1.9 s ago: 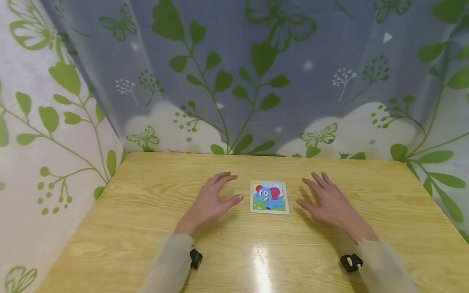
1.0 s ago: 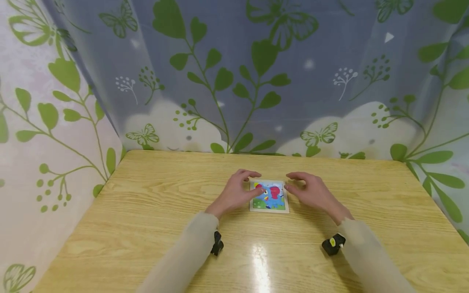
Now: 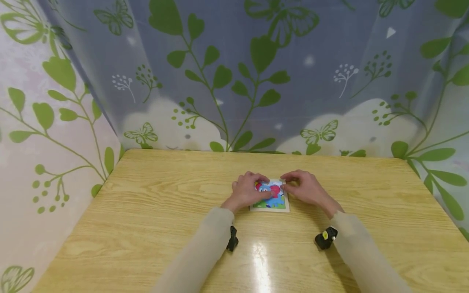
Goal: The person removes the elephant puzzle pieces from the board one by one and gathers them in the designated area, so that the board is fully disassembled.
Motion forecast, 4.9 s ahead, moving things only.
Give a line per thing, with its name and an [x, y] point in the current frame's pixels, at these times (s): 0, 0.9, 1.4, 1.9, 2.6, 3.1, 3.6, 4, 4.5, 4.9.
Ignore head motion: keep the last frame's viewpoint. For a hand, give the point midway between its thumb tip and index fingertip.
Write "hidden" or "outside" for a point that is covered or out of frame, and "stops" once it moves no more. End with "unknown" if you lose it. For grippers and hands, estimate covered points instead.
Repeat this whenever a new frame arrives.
white and red puzzle piece: [278, 185] [277, 185] [277, 185] [277, 185] [282, 185] [293, 185] [304, 185] [310, 183] stops
right hand: [280, 181] [278, 183] [279, 182] [280, 181] [284, 180] [294, 181] [304, 181] [310, 179] stops

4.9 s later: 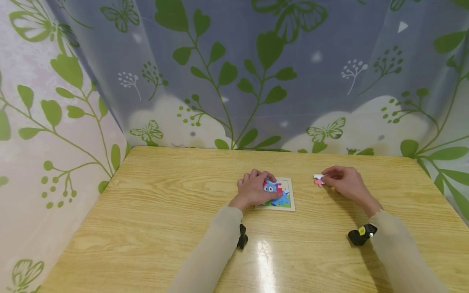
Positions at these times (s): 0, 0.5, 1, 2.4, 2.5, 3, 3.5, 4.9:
right hand: [318, 175] [318, 176] [312, 179] [287, 187] [287, 188] stops

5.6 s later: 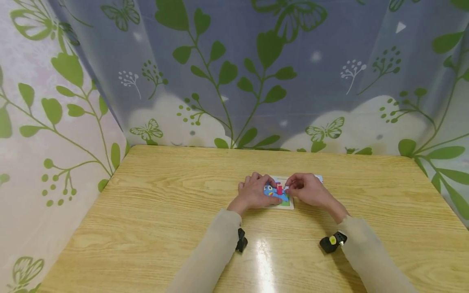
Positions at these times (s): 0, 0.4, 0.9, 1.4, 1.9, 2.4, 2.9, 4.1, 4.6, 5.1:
red, blue and white puzzle piece: [282, 190] [282, 190] [282, 190] [281, 190] [282, 190] [281, 189] [284, 190] [310, 190] [323, 188] [330, 184]
right hand: [284, 187] [284, 186] [284, 186] [284, 186] [284, 187] [283, 187] [286, 187] [311, 186] [324, 185] [331, 181]

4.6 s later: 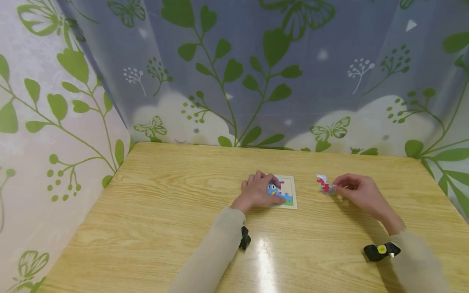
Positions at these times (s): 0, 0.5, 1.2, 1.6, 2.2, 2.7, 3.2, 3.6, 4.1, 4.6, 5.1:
red, blue and white puzzle piece: [328, 188] [335, 185] [340, 180] stops
right hand: [329, 185] [336, 181] [339, 176] [339, 175] [331, 177] [316, 185] [305, 192] [294, 193] [286, 195] stops

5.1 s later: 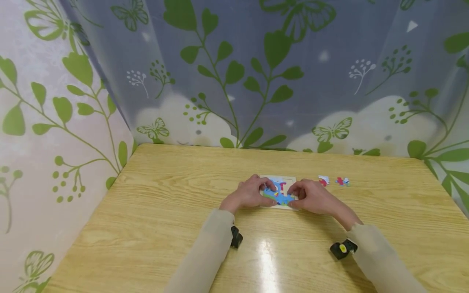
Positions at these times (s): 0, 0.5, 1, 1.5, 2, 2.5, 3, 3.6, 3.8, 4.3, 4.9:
blue and green puzzle piece: [289, 199] [290, 199] [290, 199] [290, 199] [290, 198] [289, 199] [290, 199] [304, 198] [309, 198] [320, 197] [340, 194]
right hand: [286, 197] [286, 197] [286, 197] [286, 197] [287, 197] [288, 196] [290, 194] [302, 192] [307, 191] [317, 190] [336, 187]

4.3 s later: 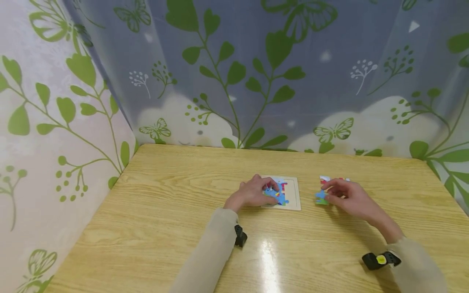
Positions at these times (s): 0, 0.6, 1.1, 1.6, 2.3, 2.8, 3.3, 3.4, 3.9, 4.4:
blue and green puzzle piece: [322, 198] [341, 195] [354, 190] [358, 187] [364, 182] stops
left hand: [275, 195] [275, 195] [276, 194] [275, 195] [275, 195] [275, 194] [276, 194] [275, 194] [270, 183] [271, 180]
right hand: [319, 190] [337, 188] [350, 184] [354, 181] [359, 176] [359, 175] [358, 176] [357, 176] [342, 176] [321, 177]

